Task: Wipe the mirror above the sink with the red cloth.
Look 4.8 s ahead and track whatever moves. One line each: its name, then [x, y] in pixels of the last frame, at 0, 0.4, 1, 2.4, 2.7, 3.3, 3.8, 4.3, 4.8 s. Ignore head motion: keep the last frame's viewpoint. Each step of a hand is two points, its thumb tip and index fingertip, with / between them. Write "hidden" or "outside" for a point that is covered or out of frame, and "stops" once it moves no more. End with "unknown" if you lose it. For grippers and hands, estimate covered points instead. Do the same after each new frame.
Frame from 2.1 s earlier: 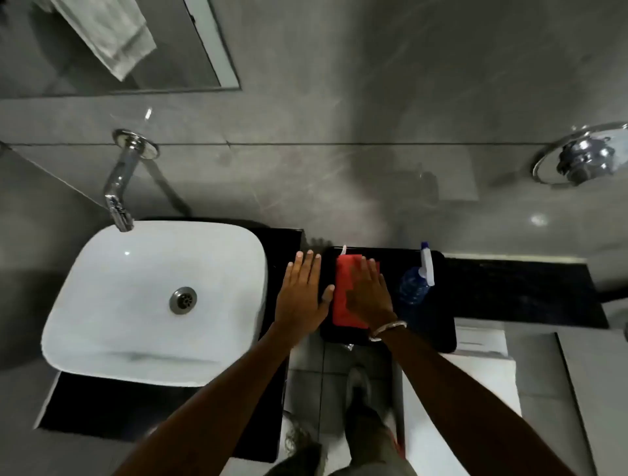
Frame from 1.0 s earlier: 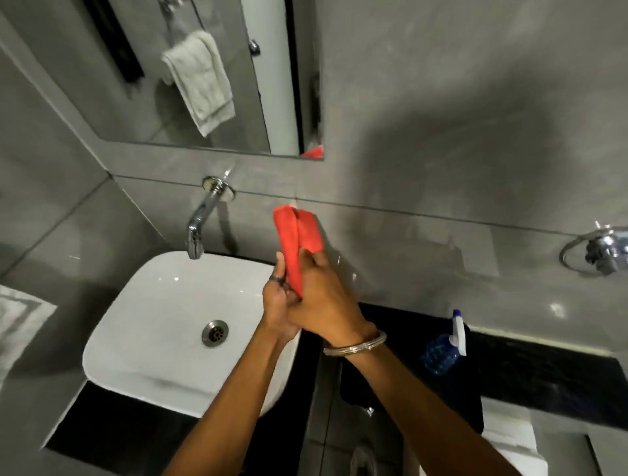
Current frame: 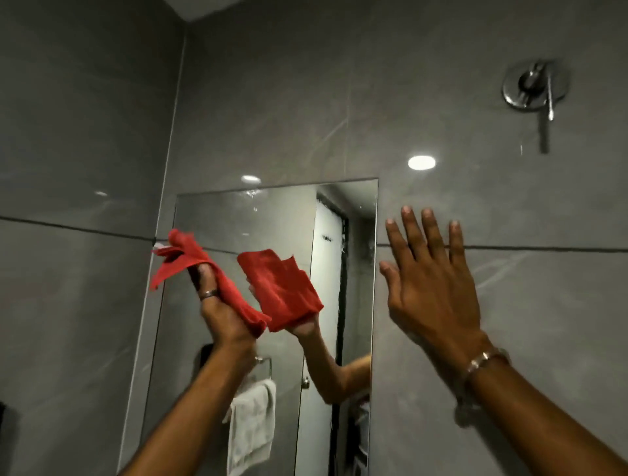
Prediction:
red cloth: [211, 277] [285, 230] [334, 212] [330, 222] [337, 335] [333, 311] [339, 281] [333, 454] outside
left hand: [204, 264]/[220, 246] [307, 217]/[272, 201] [361, 212]/[342, 173] [358, 217]/[333, 180] [365, 340]/[349, 293] [364, 310]/[342, 264] [376, 282]/[350, 238] [371, 460]/[348, 406] outside
right hand: [386, 263]/[400, 217] [390, 243]/[398, 198] [396, 222]/[405, 182] [394, 265]/[407, 222] [389, 300]/[404, 256] [393, 326]/[404, 281] [394, 278]/[403, 234] [386, 423]/[391, 374] [394, 468]/[397, 414]

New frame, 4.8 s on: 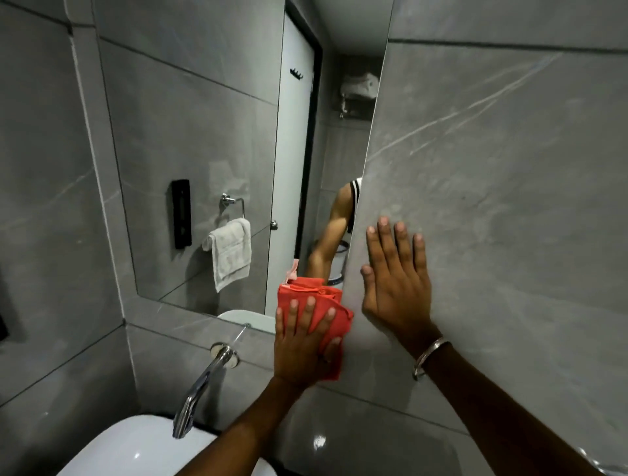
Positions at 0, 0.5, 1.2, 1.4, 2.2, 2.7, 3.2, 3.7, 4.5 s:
red cloth: [314, 326] [325, 74] outside outside [128, 31] [150, 214] [187, 282] [303, 298] [313, 124]
left hand: [334, 333]/[326, 299] [362, 69]/[334, 12] outside outside [143, 12]/outside [166, 212]/[137, 179] [206, 279]/[179, 250] [323, 304]/[307, 274] [350, 119]/[318, 69]
right hand: [369, 263]/[378, 225] [405, 44]/outside outside outside outside [192, 177]/[186, 123] [238, 257]/[235, 212] [288, 262]/[288, 214] [364, 219]/[368, 171]

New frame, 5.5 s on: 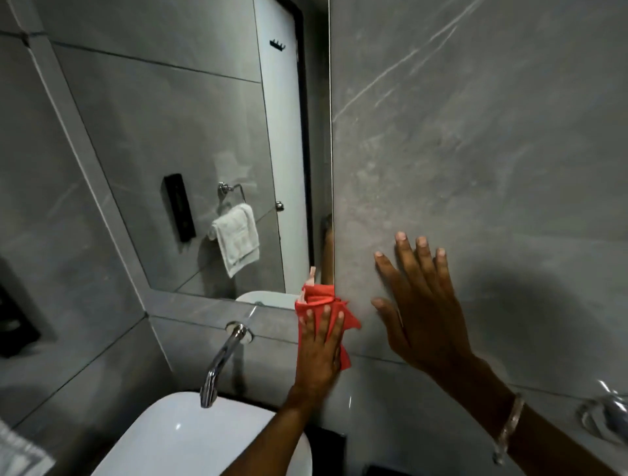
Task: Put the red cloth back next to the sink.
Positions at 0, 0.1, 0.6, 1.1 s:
red cloth: [325, 324] [329, 357] outside outside
left hand: [340, 344]/[334, 304] [334, 365]/[331, 327] unknown
right hand: [376, 292]/[384, 256] [385, 321]/[388, 284] outside outside

